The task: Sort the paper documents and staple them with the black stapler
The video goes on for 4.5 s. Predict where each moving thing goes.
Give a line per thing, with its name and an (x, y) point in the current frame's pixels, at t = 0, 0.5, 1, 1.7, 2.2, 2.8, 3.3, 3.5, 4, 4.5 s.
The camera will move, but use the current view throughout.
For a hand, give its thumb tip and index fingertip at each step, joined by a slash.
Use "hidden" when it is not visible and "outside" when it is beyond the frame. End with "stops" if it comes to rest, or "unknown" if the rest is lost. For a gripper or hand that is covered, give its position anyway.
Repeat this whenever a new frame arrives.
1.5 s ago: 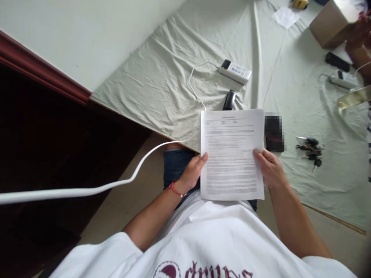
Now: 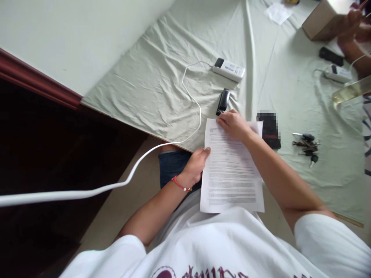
stack of printed paper documents: (233, 164) (232, 157) (231, 152) (232, 152) (234, 150) (231, 156) (236, 166) (237, 165) (240, 139) (230, 137)
left hand: (216, 146)/(217, 153) (215, 143)/(215, 148) (213, 139)/(215, 144) (212, 140)/(213, 145) (219, 139)/(216, 146) (219, 161)/(219, 170) (222, 173)/(224, 180) (220, 175)/(223, 182) (212, 132)/(207, 128) (217, 121)/(216, 119)
right hand: (217, 119)/(217, 126) (223, 112)/(223, 118) (227, 94)/(225, 93) (217, 99)/(215, 93) (219, 101)/(216, 95) (238, 114)/(242, 100) (251, 166)/(259, 154) (258, 167)/(254, 160) (260, 148)/(255, 145) (260, 144)/(258, 145)

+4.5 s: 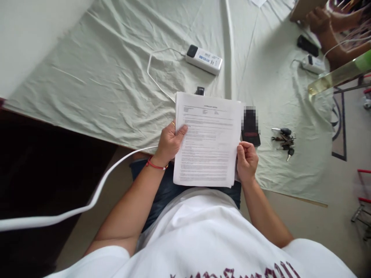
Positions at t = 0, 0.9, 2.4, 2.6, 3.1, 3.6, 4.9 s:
stack of printed paper documents: (207, 141) (213, 143) (215, 147) (214, 146) (215, 146) (214, 148) (211, 149)
left hand: (189, 126)/(190, 122) (183, 121)/(184, 129) (190, 127)/(187, 127) (191, 128)/(184, 130) (186, 124)/(177, 114) (189, 125)/(185, 127) (186, 123)/(179, 128)
right hand: (239, 147)/(238, 146) (240, 146)/(239, 147) (242, 148)/(241, 151) (242, 147)/(241, 150) (246, 147)/(244, 151) (243, 147)/(241, 150) (235, 146)/(238, 149)

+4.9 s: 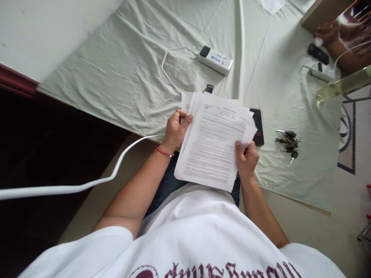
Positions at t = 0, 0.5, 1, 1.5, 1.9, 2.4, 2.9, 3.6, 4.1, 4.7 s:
stack of printed paper documents: (214, 142) (222, 137) (219, 142) stops
right hand: (238, 142)/(241, 146) (251, 143)/(248, 147) (248, 144)/(243, 144) (246, 143)/(243, 147) (244, 142)/(243, 149) (244, 142)/(243, 149) (243, 143)/(242, 150) stops

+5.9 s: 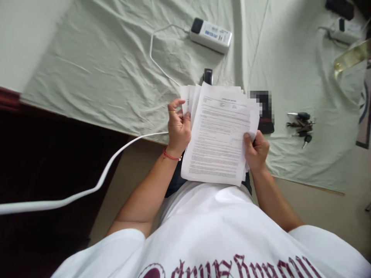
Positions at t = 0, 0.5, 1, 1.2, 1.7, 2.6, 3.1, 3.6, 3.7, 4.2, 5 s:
left hand: (191, 112)/(185, 104) (189, 109)/(190, 112) (194, 113)/(189, 115) (196, 113)/(189, 115) (195, 112)/(188, 104) (198, 110)/(197, 112) (196, 113)/(189, 102) (196, 113)/(186, 98) (196, 113)/(186, 97) (197, 112)/(194, 112) (198, 110)/(191, 118)
right hand: (246, 134)/(247, 141) (247, 134)/(251, 144) (252, 132)/(250, 137) (253, 132)/(250, 136) (251, 132)/(248, 137) (250, 131)/(247, 137) (250, 131)/(247, 135) stops

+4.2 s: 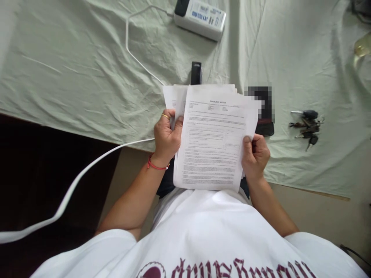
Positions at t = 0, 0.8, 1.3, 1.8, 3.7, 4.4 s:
stack of printed paper documents: (212, 138) (212, 137) (211, 138) (218, 129) (234, 183) (246, 98)
left hand: (182, 117)/(180, 116) (182, 116)/(177, 124) (180, 114)/(176, 126) (171, 113)/(176, 118) (195, 152)/(200, 144) (198, 153)/(197, 135)
right hand: (247, 137)/(245, 140) (248, 137)/(245, 139) (246, 137)/(243, 140) (262, 137)/(256, 142) (254, 159)/(235, 141) (257, 136)/(250, 127)

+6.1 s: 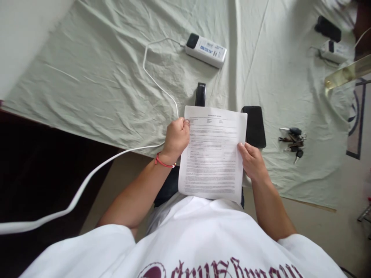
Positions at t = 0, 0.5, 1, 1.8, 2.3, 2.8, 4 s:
stack of printed paper documents: (213, 153) (214, 163) (213, 159) (211, 158) stops
left hand: (189, 120)/(184, 131) (187, 128)/(186, 139) (187, 122)/(189, 132) stops

